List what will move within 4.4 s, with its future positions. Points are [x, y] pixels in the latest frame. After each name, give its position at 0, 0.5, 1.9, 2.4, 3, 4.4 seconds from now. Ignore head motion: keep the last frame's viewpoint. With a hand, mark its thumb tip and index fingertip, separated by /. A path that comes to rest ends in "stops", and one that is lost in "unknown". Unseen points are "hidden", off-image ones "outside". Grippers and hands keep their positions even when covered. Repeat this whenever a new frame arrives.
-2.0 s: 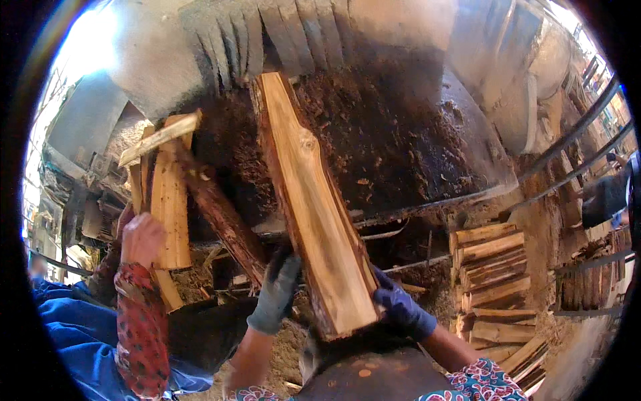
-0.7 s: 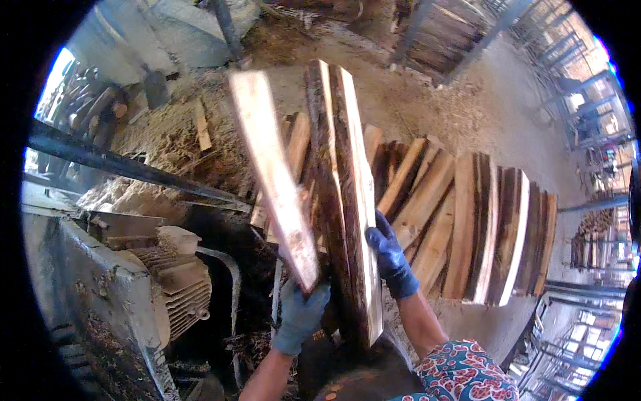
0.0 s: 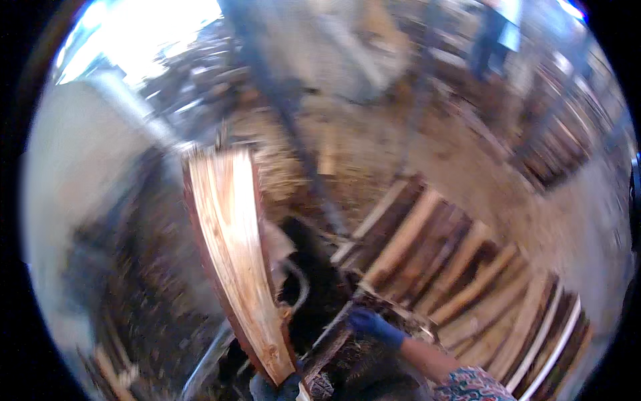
pale bark-backed slab: [238, 261] [80, 365] hidden hidden hidden hidden
bundle of bark-edged planks: hidden [118, 352] [198, 368] [195, 371] [411, 303] [408, 222]
bundle of bark-edged planks: hidden hidden hidden [99, 321] hidden [137, 331]
left hand: [293, 374]/[287, 372] [102, 374]/[83, 367] outside outside [309, 359]/[305, 349] [133, 345]/[132, 334]
right hand: [355, 323]/[350, 319] [268, 398]/[260, 385] outside [220, 393]/[226, 385] [419, 323]/[408, 311] [236, 395]/[233, 380]

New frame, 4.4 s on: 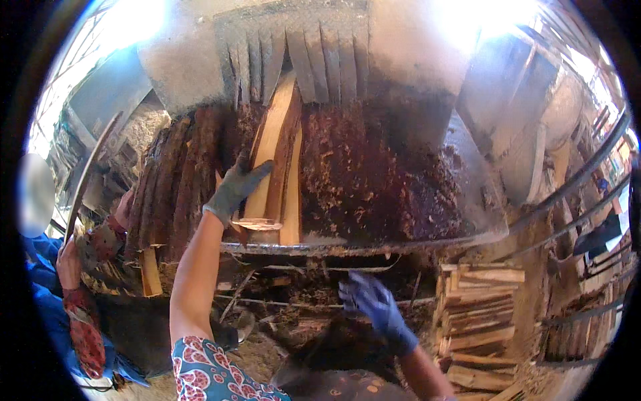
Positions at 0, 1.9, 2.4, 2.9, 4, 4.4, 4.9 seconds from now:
bundle of bark-edged planks: [275, 160] [493, 312] [487, 298] stops
narrow knotty slab: hidden [464, 233] [262, 193] [166, 178] stops
bundle of reddish planks: hidden hidden [304, 130] [276, 139] [270, 170] [270, 170] [298, 206]
dark bark slab: hidden hidden hidden hidden [321, 159] [215, 156] [191, 169]
left hand: [272, 166]/[260, 157] [452, 303]/[452, 289] [289, 228]/[272, 209] [277, 134]/[260, 119] [239, 202]/[232, 185] [174, 199]/[163, 181] [259, 281]/[261, 265]
right hand: [361, 292]/[354, 277] [502, 318]/[499, 319] [407, 328]/[404, 319] [369, 337]/[367, 320] [352, 254]/[354, 232] [259, 228]/[264, 188] [316, 276]/[309, 267]

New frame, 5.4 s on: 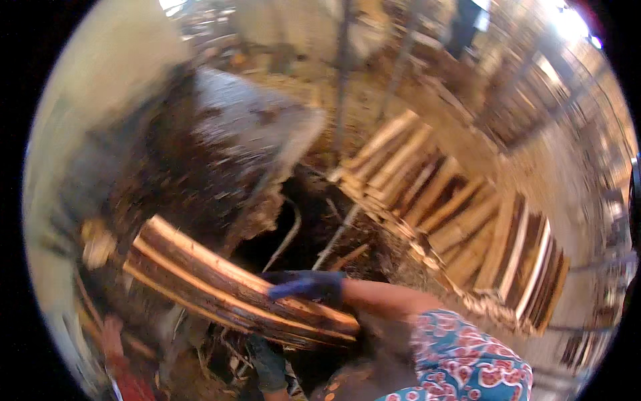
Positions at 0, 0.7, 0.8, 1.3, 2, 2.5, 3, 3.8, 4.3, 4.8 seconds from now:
bundle of reddish planks: [235, 291] [424, 198] [421, 190] [428, 186] stops
pale bark-backed slab: hidden [389, 144] [370, 147] [156, 241] hidden hidden hidden hidden hidden hidden
bundle of wide planks: hidden hidden hidden [93, 262] [125, 289] [146, 324] [157, 331] [198, 298] [239, 276] [418, 178]
left hand: [254, 331]/[254, 319] [403, 175]/[400, 171] [386, 170]/[380, 167] [197, 283]/[188, 270] [115, 305]/[105, 296] [170, 369]/[151, 363] [163, 342]/[141, 331] [208, 343]/[216, 328] [278, 312]/[267, 304] [404, 226]/[393, 210]
right hand: [281, 299]/[270, 292] [443, 184]/[440, 191] [435, 186]/[438, 190] [375, 250]/[369, 248] [299, 334]/[290, 326] [216, 344]/[204, 324] [248, 382]/[233, 349] [249, 328]/[244, 317] [316, 276]/[275, 261] [440, 196]/[419, 194]

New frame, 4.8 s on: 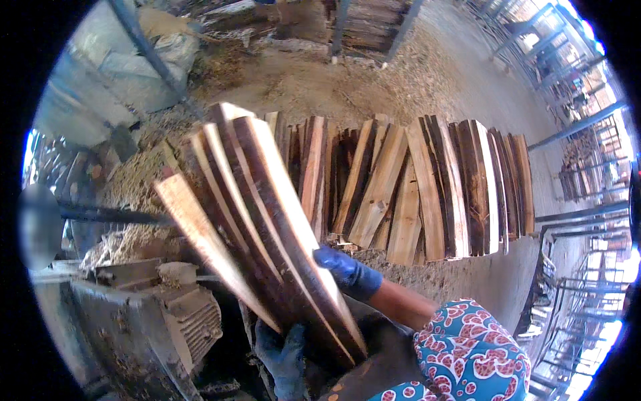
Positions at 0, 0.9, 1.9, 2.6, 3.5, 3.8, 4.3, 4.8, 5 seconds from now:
bundle of wide planks: [280, 231] hidden hidden [345, 173] [345, 173] [345, 173] hidden hidden hidden
pale bark-backed slab: [212, 251] [151, 383] outside stops
bundle of wide planks: hidden hidden outside outside [239, 256] [300, 188] [298, 177] [297, 167] [297, 167]
left hand: [293, 327]/[273, 311] outside/[224, 400] outside outside [253, 313]/[232, 299] [271, 276]/[252, 262] outside outside outside
right hand: [312, 255]/[293, 252] [305, 285]/[298, 275] outside outside [275, 308]/[259, 271] [299, 177]/[306, 168] [293, 332]/[290, 330] outside outside

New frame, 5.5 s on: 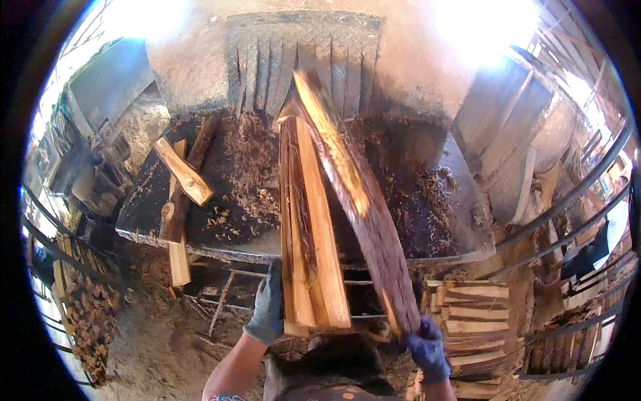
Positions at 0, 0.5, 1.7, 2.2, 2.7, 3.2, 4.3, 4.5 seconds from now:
bundle of bark-edged planks: [309, 226] [328, 249] [491, 279] [476, 290] [476, 290] [476, 290] hidden hidden
rough bark slab: [359, 200] [240, 177] stops
narrow bark-backed slab: hidden hidden [381, 205] [196, 160] [199, 170] [199, 170] hidden hidden
bundle of bark-edged planks: hidden [291, 122] [291, 122] [291, 122] [279, 193] [317, 252] [486, 299] [478, 291]
pale slab with dark knot: hidden hidden hidden hidden hidden hidden [485, 199] [415, 186]
left hand: [276, 263]/[290, 259] [317, 288]/[332, 288] [384, 283]/[380, 276] [218, 194]/[215, 180] [289, 204]/[268, 183] [276, 267]/[285, 260] [494, 260]/[491, 256] [451, 234]/[441, 223]
right hand: [401, 332]/[399, 315] [367, 293]/[360, 285] [474, 289]/[472, 288] [393, 339]/[383, 338] [328, 291]/[314, 279] [341, 340]/[325, 336] [496, 308]/[492, 304] [471, 312]/[470, 311]

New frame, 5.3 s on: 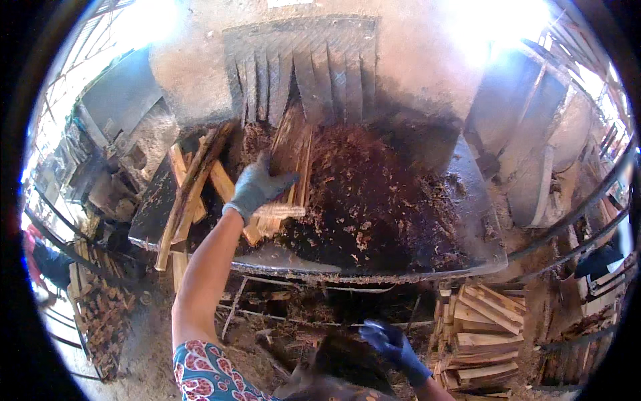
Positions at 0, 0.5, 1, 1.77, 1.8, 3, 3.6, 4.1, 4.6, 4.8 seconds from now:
bundle of bark-edged planks: [288, 170] [282, 182] [287, 204] [378, 287] [379, 290] [493, 366] hidden hidden hidden hidden
dark bark slab: hidden [222, 211] [203, 207] hidden hidden hidden hidden hidden hidden hidden
pale bark-backed slab: hidden hidden hidden hidden hidden [440, 281] [389, 286] [229, 185] [191, 211] [191, 211]
bundle of reddish planks: hidden hidden hidden [483, 226] [483, 226] [483, 226] [483, 226] [483, 226] [264, 238] [275, 240]
left hand: [289, 174]/[266, 150] [204, 267]/[197, 243] [270, 246]/[265, 235] [349, 328]/[344, 319] [356, 334]/[348, 321] [426, 326]/[419, 317] [395, 346]/[388, 339] [237, 220]/[216, 206] [256, 223]/[244, 196] [275, 249]/[254, 215]
right hand: [375, 339]/[370, 328] [351, 356]/[346, 347] [299, 271]/[292, 263] [384, 349]/[368, 334] [392, 334]/[373, 321] [480, 336]/[481, 333] [488, 321]/[490, 319] [387, 363]/[383, 356] [294, 296]/[286, 277] [297, 307]/[288, 292]

